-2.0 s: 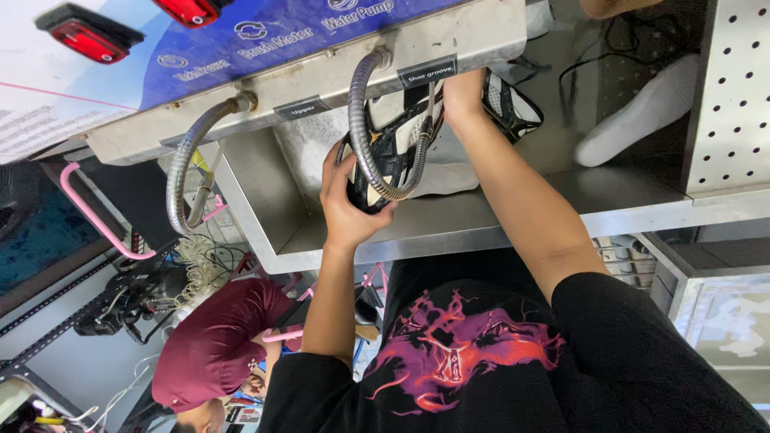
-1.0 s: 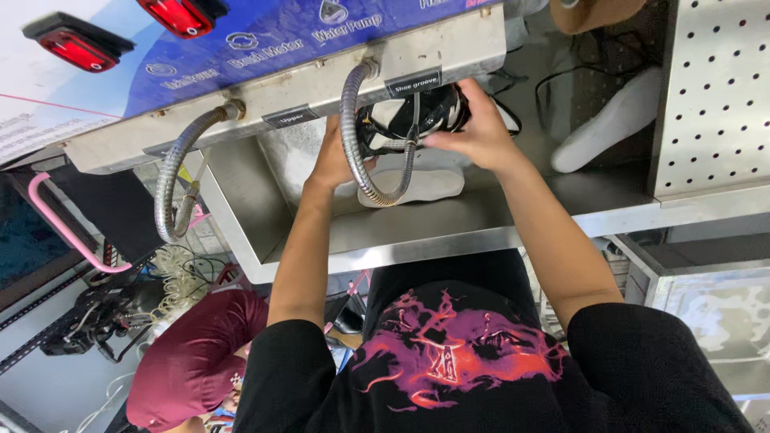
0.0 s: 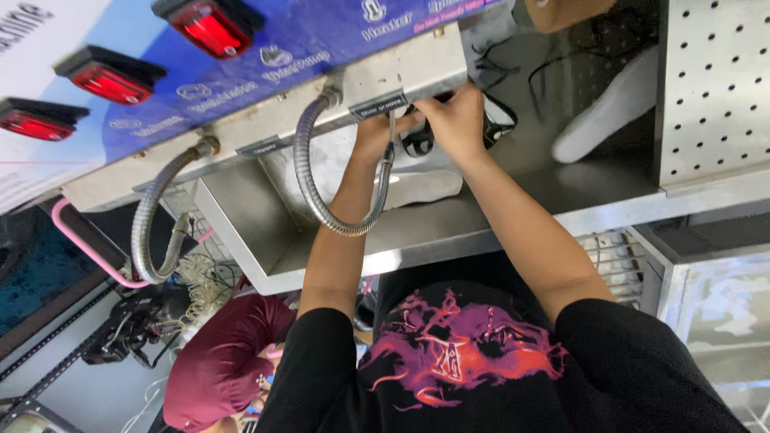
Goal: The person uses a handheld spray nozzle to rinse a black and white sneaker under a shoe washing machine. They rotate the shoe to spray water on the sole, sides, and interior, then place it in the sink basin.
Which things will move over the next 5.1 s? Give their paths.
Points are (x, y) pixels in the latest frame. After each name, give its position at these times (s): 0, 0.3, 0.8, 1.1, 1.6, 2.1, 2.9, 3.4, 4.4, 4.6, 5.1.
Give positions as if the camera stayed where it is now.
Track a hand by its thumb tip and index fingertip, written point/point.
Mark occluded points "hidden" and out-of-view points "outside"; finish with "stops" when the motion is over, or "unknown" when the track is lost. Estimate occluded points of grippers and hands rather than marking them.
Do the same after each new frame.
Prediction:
black and white sneaker: (419, 111) (425, 115) (429, 130) (430, 140) (432, 138) (431, 138) (424, 141) (429, 149) (451, 158) (461, 162) (468, 166)
left hand: (418, 120)/(409, 92) (420, 128)/(409, 97) (419, 132)/(410, 103) (416, 134)/(405, 104) (415, 141)/(412, 101) (425, 143)/(411, 102) (395, 102)/(400, 96) (417, 146)/(402, 99) (426, 176)/(413, 116) (434, 193)/(427, 126) (426, 174)/(442, 121)
right hand: (413, 94)/(424, 83) (416, 108)/(415, 99) (415, 105)/(416, 93) (420, 108)/(416, 98) (417, 114)/(416, 110) (431, 113)/(429, 108) (433, 63)/(426, 63) (447, 114)/(446, 120) (455, 194)/(454, 149) (466, 214)/(466, 166) (495, 176)/(490, 140)

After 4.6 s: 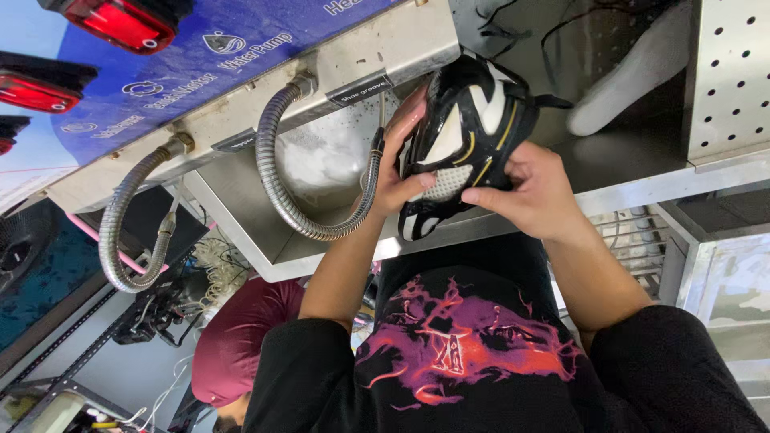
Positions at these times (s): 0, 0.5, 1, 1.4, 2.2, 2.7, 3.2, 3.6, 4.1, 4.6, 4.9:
black and white sneaker: (463, 142) (471, 145) (453, 131) (410, 96) (414, 95) (423, 97) (428, 96) (415, 98) (406, 101) (426, 97) (443, 87)
left hand: (435, 176)/(425, 104) (424, 157)/(442, 97) (417, 154)/(421, 103) (393, 116)/(381, 80) (366, 113)/(356, 68) (388, 134)/(382, 87) (386, 143)/(384, 94) (330, 134)/(317, 88) (320, 140)/(315, 107) (334, 138)/(329, 108) (371, 131)/(365, 98)
right hand: (469, 198)/(469, 145) (500, 156)/(494, 116) (482, 127)/(473, 95) (446, 40)/(432, 14) (449, 33)/(433, 2) (463, 64)/(446, 29) (449, 101)/(447, 88) (427, 97)/(423, 90) (415, 98)/(409, 80) (431, 110)/(427, 81) (454, 118)/(453, 86)

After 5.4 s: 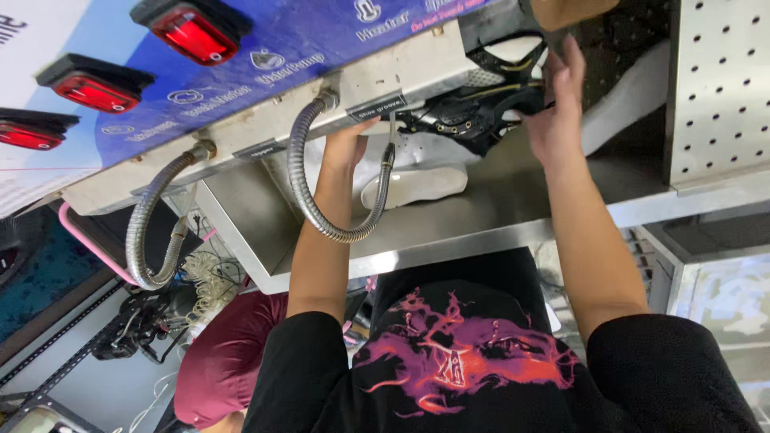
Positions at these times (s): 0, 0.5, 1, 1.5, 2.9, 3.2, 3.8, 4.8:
black and white sneaker: (475, 96) (473, 96) (483, 100) (482, 101) (504, 141) (493, 141) (484, 123) (461, 117)
left hand: (376, 117)/(366, 85) (332, 96)/(344, 76) (351, 90)/(362, 75) (348, 93)/(360, 77) (428, 159)/(424, 121) (419, 155)/(415, 129) (366, 96)/(382, 79) (338, 53)/(359, 32)
right hand: (570, 77)/(567, 43) (533, 60)/(523, 34) (556, 69)/(551, 40) (553, 69)/(550, 42) (601, 114)/(577, 94) (603, 111)/(569, 100) (567, 131)/(576, 85) (460, 156)/(513, 98)

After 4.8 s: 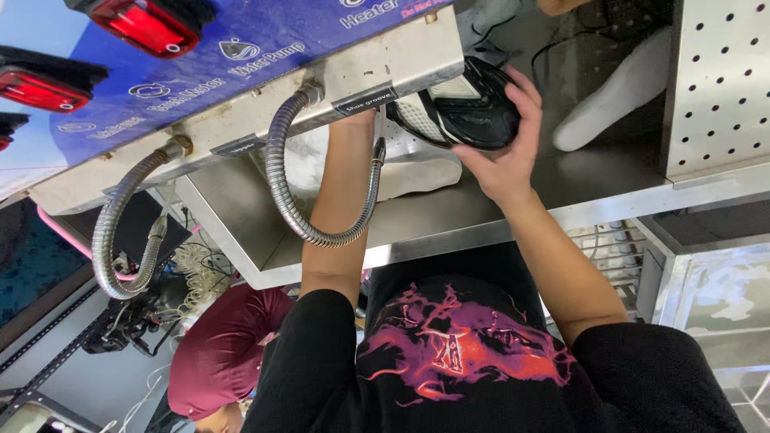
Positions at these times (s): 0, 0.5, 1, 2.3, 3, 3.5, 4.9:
black and white sneaker: (455, 106) (463, 91) (456, 83) (417, 114) (419, 112) (420, 112) (391, 119)
left hand: (325, 37)/(347, 14) (328, 33)/(349, 12) (320, 72)/(336, 51) (315, 76)/(328, 61) (316, 65)/(330, 50) (310, 97)/(324, 81) (275, 122)/(304, 89)
right hand: (453, 147)/(509, 87) (451, 125)/(528, 47) (431, 112)/(498, 20) (391, 131)/(443, 63) (393, 136)/(466, 62) (428, 145)/(480, 54) (413, 100)/(427, 37)

